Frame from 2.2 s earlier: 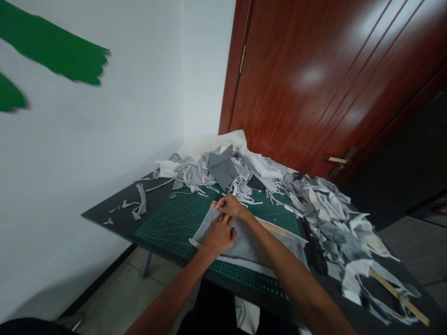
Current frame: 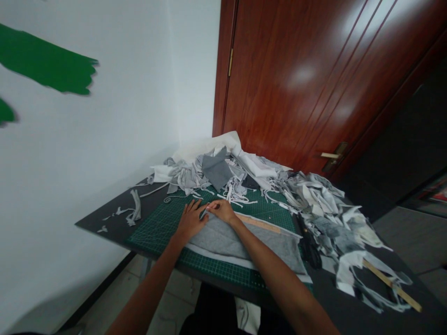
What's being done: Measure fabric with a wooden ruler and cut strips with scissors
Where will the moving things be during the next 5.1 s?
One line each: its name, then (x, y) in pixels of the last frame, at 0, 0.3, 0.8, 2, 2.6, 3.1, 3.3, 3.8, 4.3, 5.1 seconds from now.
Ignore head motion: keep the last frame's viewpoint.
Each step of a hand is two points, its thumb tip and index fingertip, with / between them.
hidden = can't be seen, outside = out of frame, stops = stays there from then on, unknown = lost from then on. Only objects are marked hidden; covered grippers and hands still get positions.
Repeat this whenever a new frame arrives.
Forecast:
gray fabric piece: (236, 243) (234, 242) (234, 240) (245, 239) (243, 237) (223, 235) (217, 238) (219, 232) (227, 234) (221, 234)
wooden ruler: (244, 219) (242, 218) (238, 216) (236, 213) (233, 213) (220, 211) (216, 211) (219, 212) stops
black scissors: (308, 246) (308, 246) (308, 246) (308, 246) (308, 246) (306, 235) (303, 227) (317, 238) (339, 260) (341, 298)
pink tailor's chalk: (207, 210) (206, 210) (228, 210) (259, 208) stops
left hand: (205, 215)/(207, 205) (205, 216)/(207, 205) (204, 215)/(207, 204) (236, 217)/(241, 217) (231, 216)/(237, 213) (217, 214)/(222, 211) (211, 214)/(217, 212) (267, 236)/(272, 235) (282, 243)/(280, 241) (267, 261)/(267, 269)
right hand: (206, 209)/(207, 210) (207, 210)/(206, 210) (229, 211)/(229, 212) (267, 228)/(265, 232) (273, 224)/(269, 220) (303, 245)/(308, 245) (303, 240)/(301, 238) (324, 252)/(320, 246) (347, 273)/(356, 286) (380, 313)/(373, 333)

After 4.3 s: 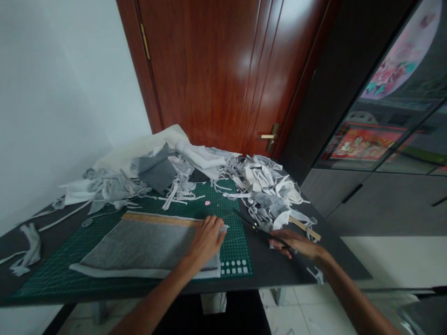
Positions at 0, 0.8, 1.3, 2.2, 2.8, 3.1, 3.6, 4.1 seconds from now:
gray fabric piece: (157, 246) (149, 249) (146, 251) (151, 237) (150, 240) (150, 240) (149, 244) (148, 245)
black scissors: (264, 232) (261, 265) (286, 218) (262, 186) (261, 206) (271, 202) (255, 248) (255, 270)
thin gray fabric strip: hidden (258, 244) (256, 226) (238, 210) (241, 224) (242, 231) (209, 217) (209, 217)
left hand: (225, 231)/(224, 230) (211, 254)/(210, 262) (209, 252)/(209, 259) (210, 242)/(210, 250) (251, 240)/(253, 223) (238, 231)/(240, 238) (217, 249)/(213, 248) (209, 256)/(211, 263)
right hand: (269, 241)/(278, 247) (282, 266)/(285, 281) (297, 236)/(292, 231) (270, 195)/(265, 205) (282, 209)/(269, 229) (290, 213)/(277, 229) (269, 262)/(269, 269) (272, 286)/(282, 290)

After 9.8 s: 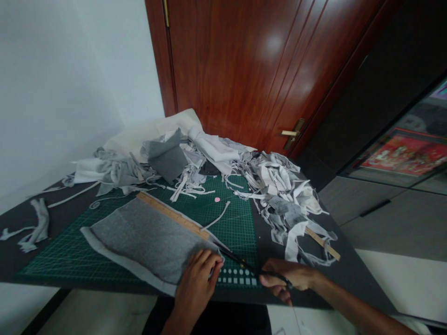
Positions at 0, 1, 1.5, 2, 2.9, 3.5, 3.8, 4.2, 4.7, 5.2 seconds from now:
black scissors: (249, 267) (242, 262) (242, 262) (242, 261) (242, 261) (241, 262) stops
left hand: (219, 262)/(222, 266) (221, 265)/(224, 268) (221, 265)/(224, 268) (221, 265)/(224, 268) (204, 257)/(209, 252) (201, 255)/(206, 248) (206, 259)/(209, 251) (221, 270)/(221, 267) (219, 268)/(221, 273) (218, 269)/(222, 274)
right hand: (263, 282)/(275, 287) (255, 273)/(268, 278) (256, 274)/(267, 279) (255, 275)/(268, 278) (255, 275)/(268, 278) (255, 275)/(268, 278) (254, 276)/(269, 281) (254, 276)/(269, 283) (253, 278)/(269, 283) (251, 282)/(268, 285)

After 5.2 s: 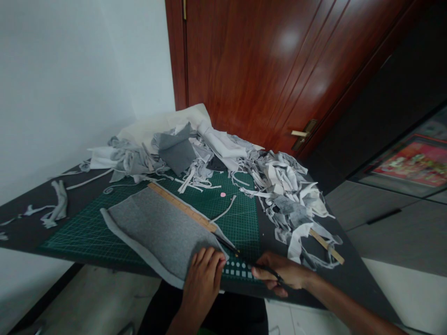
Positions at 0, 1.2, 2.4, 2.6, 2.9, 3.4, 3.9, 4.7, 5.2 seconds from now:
black scissors: (243, 257) (239, 253) (238, 253) (237, 253) (236, 252) stops
left hand: (221, 260)/(224, 264) (222, 263)/(227, 269) (223, 265)/(227, 272) (223, 266)/(227, 273) (225, 269)/(229, 275) (226, 272)/(229, 278) (226, 272)/(230, 278) (226, 272)/(230, 279) (227, 274)/(230, 282)
right hand: (254, 273)/(270, 280) (247, 267)/(260, 272) (246, 268)/(261, 274) (246, 267)/(261, 273) (245, 264)/(260, 274) (241, 262)/(258, 272) (240, 263)/(257, 273) (241, 263)/(257, 272) (240, 259)/(257, 270)

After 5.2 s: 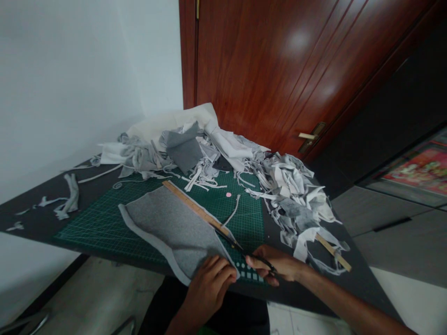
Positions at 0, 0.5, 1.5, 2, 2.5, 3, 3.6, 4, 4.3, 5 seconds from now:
black scissors: (241, 250) (236, 245) (236, 245) (236, 244) (234, 240) (229, 237) (228, 236) (228, 237) (228, 237) (224, 233)
left hand: (233, 274)/(235, 282) (233, 276)/(234, 285) (235, 278)/(234, 286) (235, 278)/(234, 286) (235, 280)/(235, 286) stops
right hand: (247, 259)/(263, 271) (242, 255)/(259, 263) (240, 260)/(257, 263) (242, 256)/(259, 260) (240, 248)/(256, 256) (234, 243)/(250, 252) (232, 245)/(249, 251) (232, 246)/(249, 251) (230, 248)/(247, 252) (226, 243)/(245, 250)

